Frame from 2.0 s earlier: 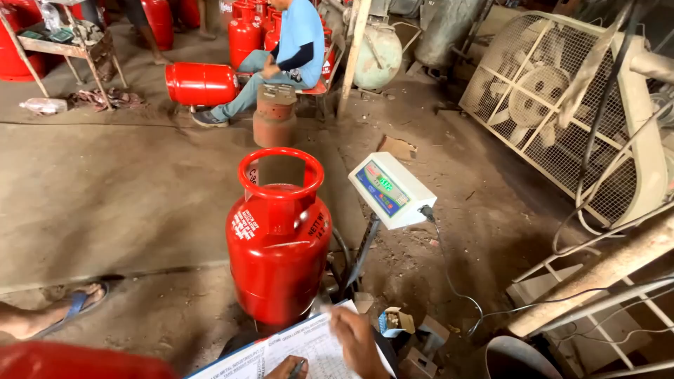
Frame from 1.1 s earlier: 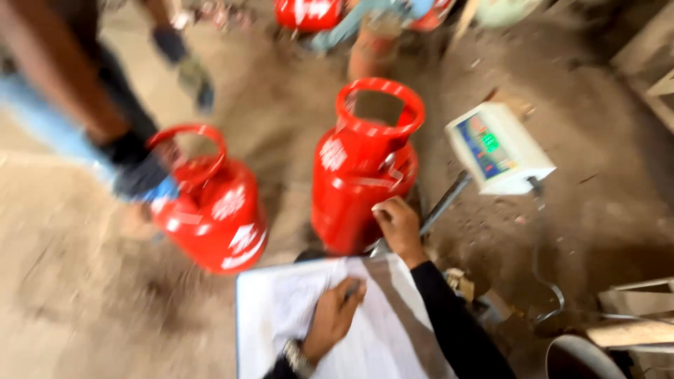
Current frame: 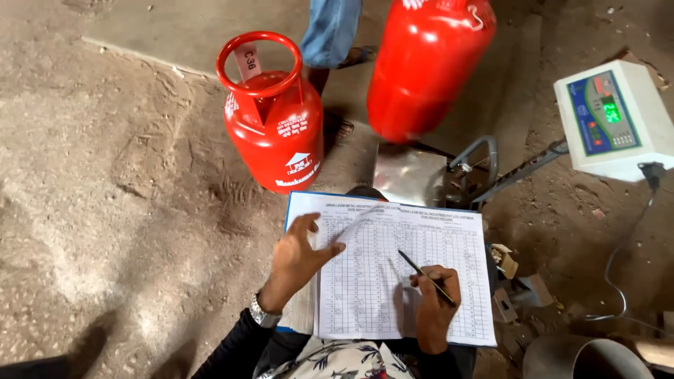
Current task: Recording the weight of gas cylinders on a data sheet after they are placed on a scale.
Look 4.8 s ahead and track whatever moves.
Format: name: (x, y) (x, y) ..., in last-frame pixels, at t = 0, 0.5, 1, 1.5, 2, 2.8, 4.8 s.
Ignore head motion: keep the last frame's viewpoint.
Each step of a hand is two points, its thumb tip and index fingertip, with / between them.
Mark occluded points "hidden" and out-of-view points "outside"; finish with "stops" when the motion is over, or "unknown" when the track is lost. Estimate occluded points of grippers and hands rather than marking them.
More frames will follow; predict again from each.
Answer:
dark pen: (427, 278) (548, 306) (486, 263) (500, 265) (499, 262) (490, 258) (394, 228)
blue folder with data sheets: (388, 270) (399, 264) (429, 244) stops
left hand: (339, 245)/(320, 226) (433, 293)/(436, 272) (406, 298)/(413, 265) (408, 297)/(409, 265) (410, 296)/(408, 266) (396, 281)/(403, 244) (409, 194)/(414, 198)
right hand: (425, 275)/(427, 274) (540, 303)/(544, 289) (481, 253)/(476, 248) (490, 250)/(490, 254) (489, 247)/(487, 255) (471, 253)/(469, 253) (394, 270)/(393, 261)

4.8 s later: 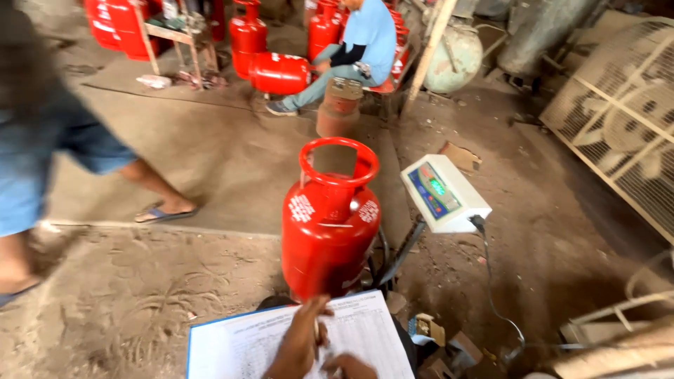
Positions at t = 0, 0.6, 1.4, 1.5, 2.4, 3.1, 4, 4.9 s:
dark pen: (317, 339) (322, 334) (323, 332) (324, 334) hidden outside outside outside
blue folder with data sheets: (300, 345) (300, 345) (300, 345) (300, 345) (300, 345) (315, 378) (302, 378) (302, 378)
left hand: (319, 299)/(327, 301) (328, 327)/(340, 322) (333, 328)/(333, 339) (334, 327)/(335, 339) (312, 336)/(337, 340) outside/(322, 367) outside/(319, 348) outside/(312, 356)
right hand: outside/(331, 375) (338, 343)/(341, 331) (360, 218)/(364, 216) (357, 214)/(359, 212) (325, 375)/(324, 362) outside (414, 377)/(417, 376) (417, 374)/outside

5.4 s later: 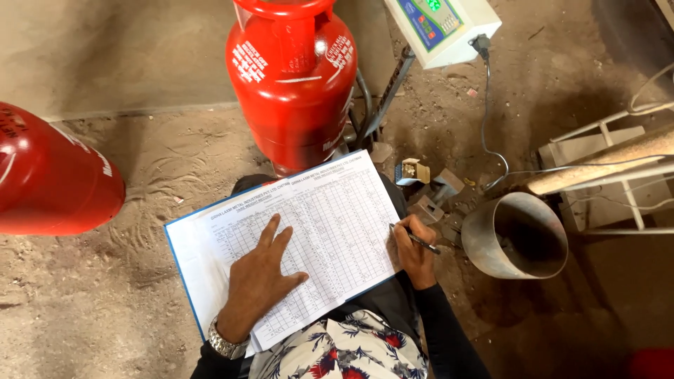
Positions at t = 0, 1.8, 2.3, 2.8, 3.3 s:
dark pen: (416, 239) (291, 194) stops
left hand: (305, 282)/(288, 227) (302, 187)/(306, 202) (302, 189)/(303, 207) (303, 192)/(307, 201) (304, 192)/(307, 203)

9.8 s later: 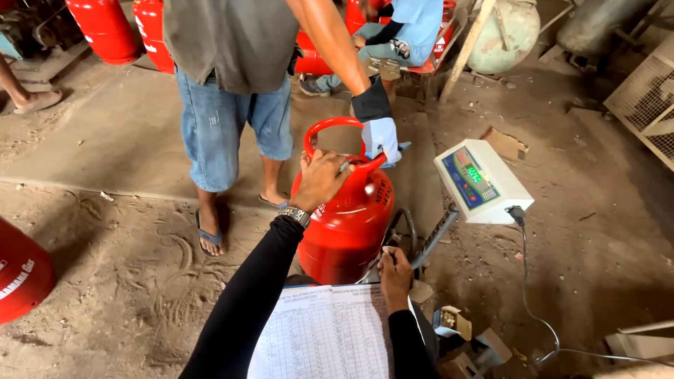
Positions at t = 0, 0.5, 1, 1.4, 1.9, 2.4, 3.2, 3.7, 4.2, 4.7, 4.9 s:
dark pen: (343, 166) (350, 165) (337, 239) (327, 295) (323, 305) (330, 305) (313, 320) outside (454, 374) (441, 323) (438, 327)
small white chalk piece: (386, 249) (385, 248) (384, 247) (387, 244) (386, 218) (382, 196) hidden hidden hidden hidden hidden
blue folder with data sheets: (332, 333) (332, 333) (332, 333) (332, 333) (332, 333) (332, 333) (332, 333) (315, 352) (309, 348) (322, 326) (322, 326)
left hand: (352, 168)/(348, 161) (359, 168)/(355, 162) (332, 237)/(340, 248) (338, 292)/(342, 302) (335, 301)/(332, 305) (341, 302)/(339, 310) (313, 311)/(339, 315) (265, 347)/(261, 329) (293, 342)/(291, 316) (378, 354)/(373, 331) (378, 353)/(372, 329)
right hand: (385, 252)/(381, 251) (385, 250)/(381, 248) (383, 249)/(378, 245) (389, 248)/(386, 242) (386, 219)/(388, 218) (384, 201)/(389, 202) (319, 348)/(315, 333) outside/(317, 372) (430, 350)/(451, 338) (421, 308)/(420, 308) (421, 313)/(422, 318)

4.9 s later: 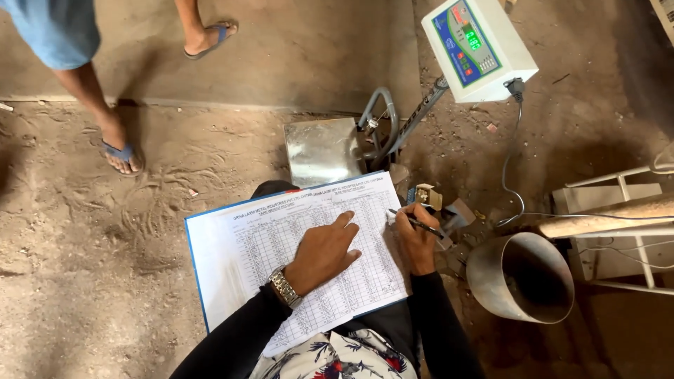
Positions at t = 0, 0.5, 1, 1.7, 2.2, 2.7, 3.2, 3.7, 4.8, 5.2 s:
dark pen: (417, 223) (412, 219) (414, 218) (411, 217) (410, 213) (408, 214) (405, 213) (326, 222) (314, 205) (319, 205)
red gas cylinder: outside outside outside outside (328, 95) (333, 95) (333, 101) (317, 99) stops
left hand: (358, 255)/(351, 233) (361, 255)/(352, 232) (360, 256)/(351, 232) (333, 200)/(319, 170) (337, 35)/(320, 25) (341, 27)/(321, 22) (308, 47)/(287, 23) (334, 201)/(348, 198) (324, 199)/(324, 204) (330, 200)/(330, 209)
right hand: (401, 211)/(402, 215) (396, 209)/(396, 213) (398, 208)/(399, 214) (401, 209)/(401, 213) (397, 203)/(395, 209) (394, 204)/(393, 208) (393, 202)/(391, 206) (343, 232)/(350, 208) (367, 65)/(367, 59) (363, 75)/(363, 71)

